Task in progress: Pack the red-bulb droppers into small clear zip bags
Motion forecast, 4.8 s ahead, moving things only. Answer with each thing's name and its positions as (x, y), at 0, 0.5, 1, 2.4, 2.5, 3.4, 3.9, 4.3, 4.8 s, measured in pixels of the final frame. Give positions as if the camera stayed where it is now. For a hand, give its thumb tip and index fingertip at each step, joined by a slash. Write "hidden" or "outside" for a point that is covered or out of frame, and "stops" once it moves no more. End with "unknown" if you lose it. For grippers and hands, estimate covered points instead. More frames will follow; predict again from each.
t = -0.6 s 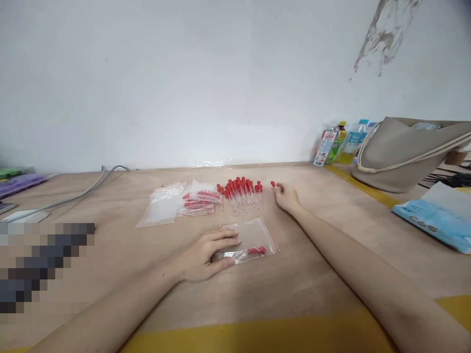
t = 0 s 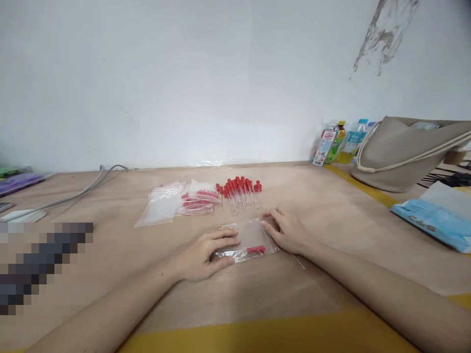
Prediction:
red-bulb dropper: (291, 249) (290, 226) (265, 221) (243, 244) stops
red-bulb dropper: hidden hidden hidden (260, 194) (260, 194) (274, 206) (283, 212) (259, 228) (246, 237)
right hand: (265, 222)/(264, 215) (284, 202)/(284, 206) (277, 209)/(281, 212) (264, 222)/(261, 233) (265, 213)/(263, 219) unknown

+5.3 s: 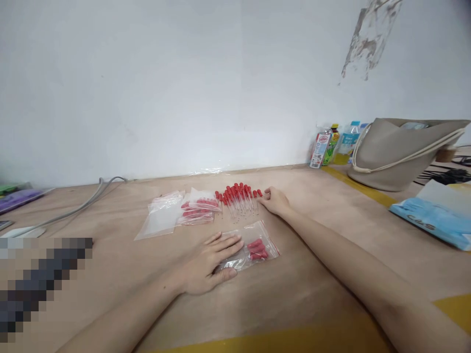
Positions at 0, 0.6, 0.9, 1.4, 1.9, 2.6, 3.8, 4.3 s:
red-bulb dropper: (263, 199) (279, 217) (262, 227) (244, 241) (242, 242) (242, 242) hidden hidden
red-bulb dropper: hidden (255, 201) (255, 201) (255, 201) (256, 200) hidden (245, 238) (241, 238)
right hand: (261, 198)/(265, 194) (277, 211)/(284, 199) (271, 216)/(273, 214) (260, 235)/(256, 237) (256, 196)/(261, 196) unknown

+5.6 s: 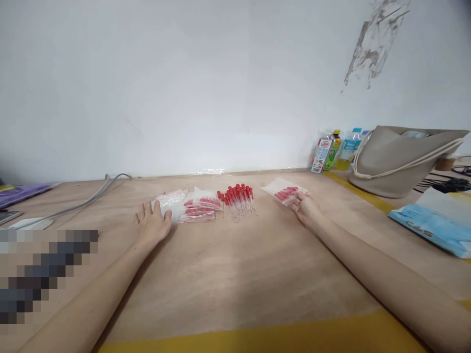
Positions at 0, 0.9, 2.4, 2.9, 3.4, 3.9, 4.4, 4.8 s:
small clear zip bag: (284, 191) (271, 196) stops
small clear zip bag: (168, 205) (223, 213) (242, 244) (240, 243) (240, 242) (239, 240) (245, 236) (247, 236)
red-bulb dropper: (252, 197) (267, 207) (269, 220) (256, 239) (242, 244) (241, 240) (246, 245) (247, 248)
left hand: (168, 210)/(158, 202) (209, 227)/(217, 213) (229, 259)/(240, 242) (229, 257)/(240, 238) (231, 256)/(240, 236) (230, 254)/(237, 232) (227, 253)/(236, 240) (227, 252)/(238, 240)
right hand: (295, 192)/(293, 188) (268, 200)/(269, 200) (268, 216)/(278, 208) (264, 243)/(271, 236) (255, 250)/(256, 242) (251, 240)/(257, 237) (262, 245)/(260, 245) (266, 229)/(263, 230)

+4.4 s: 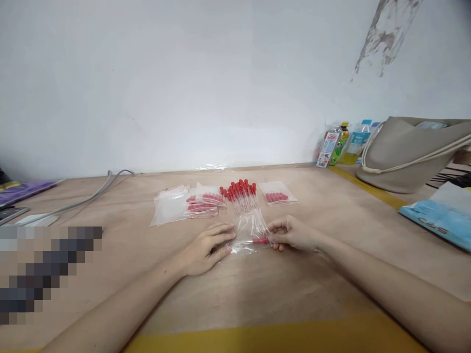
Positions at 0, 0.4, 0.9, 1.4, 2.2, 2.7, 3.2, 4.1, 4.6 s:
red-bulb dropper: hidden (255, 194) (252, 192) (267, 187) (265, 231) (249, 238) stops
red-bulb dropper: hidden hidden hidden hidden hidden (257, 193) (257, 193) (282, 205) (260, 226)
left hand: (230, 249)/(239, 237) (230, 248)/(241, 236) (230, 245)/(240, 236) (231, 249)/(241, 237) (231, 248)/(238, 230) (232, 248)/(240, 231) (232, 247)/(240, 232) (231, 249)/(239, 232) (232, 249)/(239, 227)
right hand: (266, 241)/(264, 241) (270, 225)/(267, 226) (247, 192)/(248, 187) (263, 189)/(269, 171) (275, 233)/(273, 231) (266, 235)/(262, 231) (262, 193)/(262, 194) (285, 189)/(289, 186) (272, 218)/(276, 218)

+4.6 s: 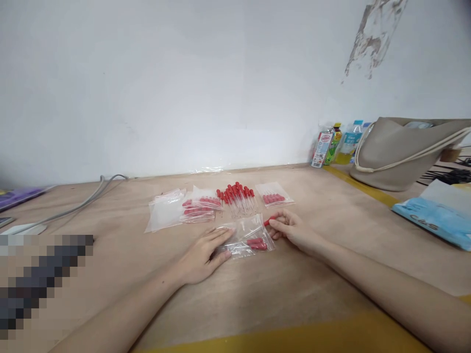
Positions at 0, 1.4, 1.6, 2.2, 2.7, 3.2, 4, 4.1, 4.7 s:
red-bulb dropper: (258, 228) (243, 238) (243, 238) hidden hidden hidden hidden hidden hidden
red-bulb dropper: hidden (265, 196) (278, 210) (249, 231) (242, 233) (241, 235) (241, 235) (241, 235) hidden
red-bulb dropper: hidden hidden hidden hidden hidden (249, 196) (279, 210) (276, 211) (269, 213)
right hand: (269, 220)/(274, 219) (265, 194)/(267, 183) (278, 205)/(285, 194) (262, 231)/(259, 230) (260, 223)/(260, 228) (247, 196)/(247, 194) (280, 202)/(286, 197) (279, 204)/(285, 198) (271, 210)/(277, 208)

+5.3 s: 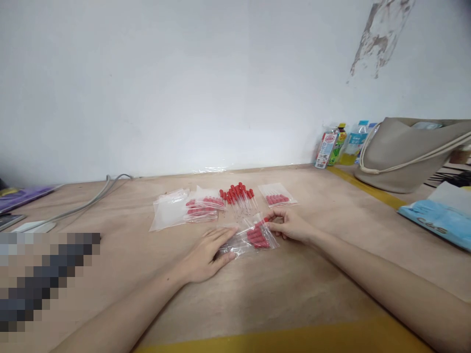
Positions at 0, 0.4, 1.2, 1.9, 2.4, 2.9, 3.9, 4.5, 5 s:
small clear zip bag: (249, 235) (247, 236) (248, 237) (258, 228) (274, 192) stops
small clear zip bag: hidden hidden hidden (168, 211) (172, 206) (173, 203) (247, 248) stops
red-bulb dropper: (254, 226) (248, 229) (242, 230) hidden hidden hidden hidden hidden hidden
red-bulb dropper: hidden hidden hidden hidden hidden (260, 203) (271, 195) (262, 236) (260, 243)
left hand: (233, 254)/(240, 229) (233, 253)/(240, 228) (234, 253)/(240, 232) (216, 230)/(220, 215) (175, 213)/(172, 206) (164, 207)/(168, 203) (233, 267)/(243, 246) (235, 266)/(243, 235) (236, 266)/(243, 237)
right hand: (264, 223)/(265, 222) (261, 227)/(254, 224) (263, 221)/(262, 225) (272, 213)/(271, 216) (277, 191)/(279, 189) (262, 194)/(262, 200) (266, 195)/(270, 191) (273, 221)/(277, 219) (271, 249)/(274, 242)

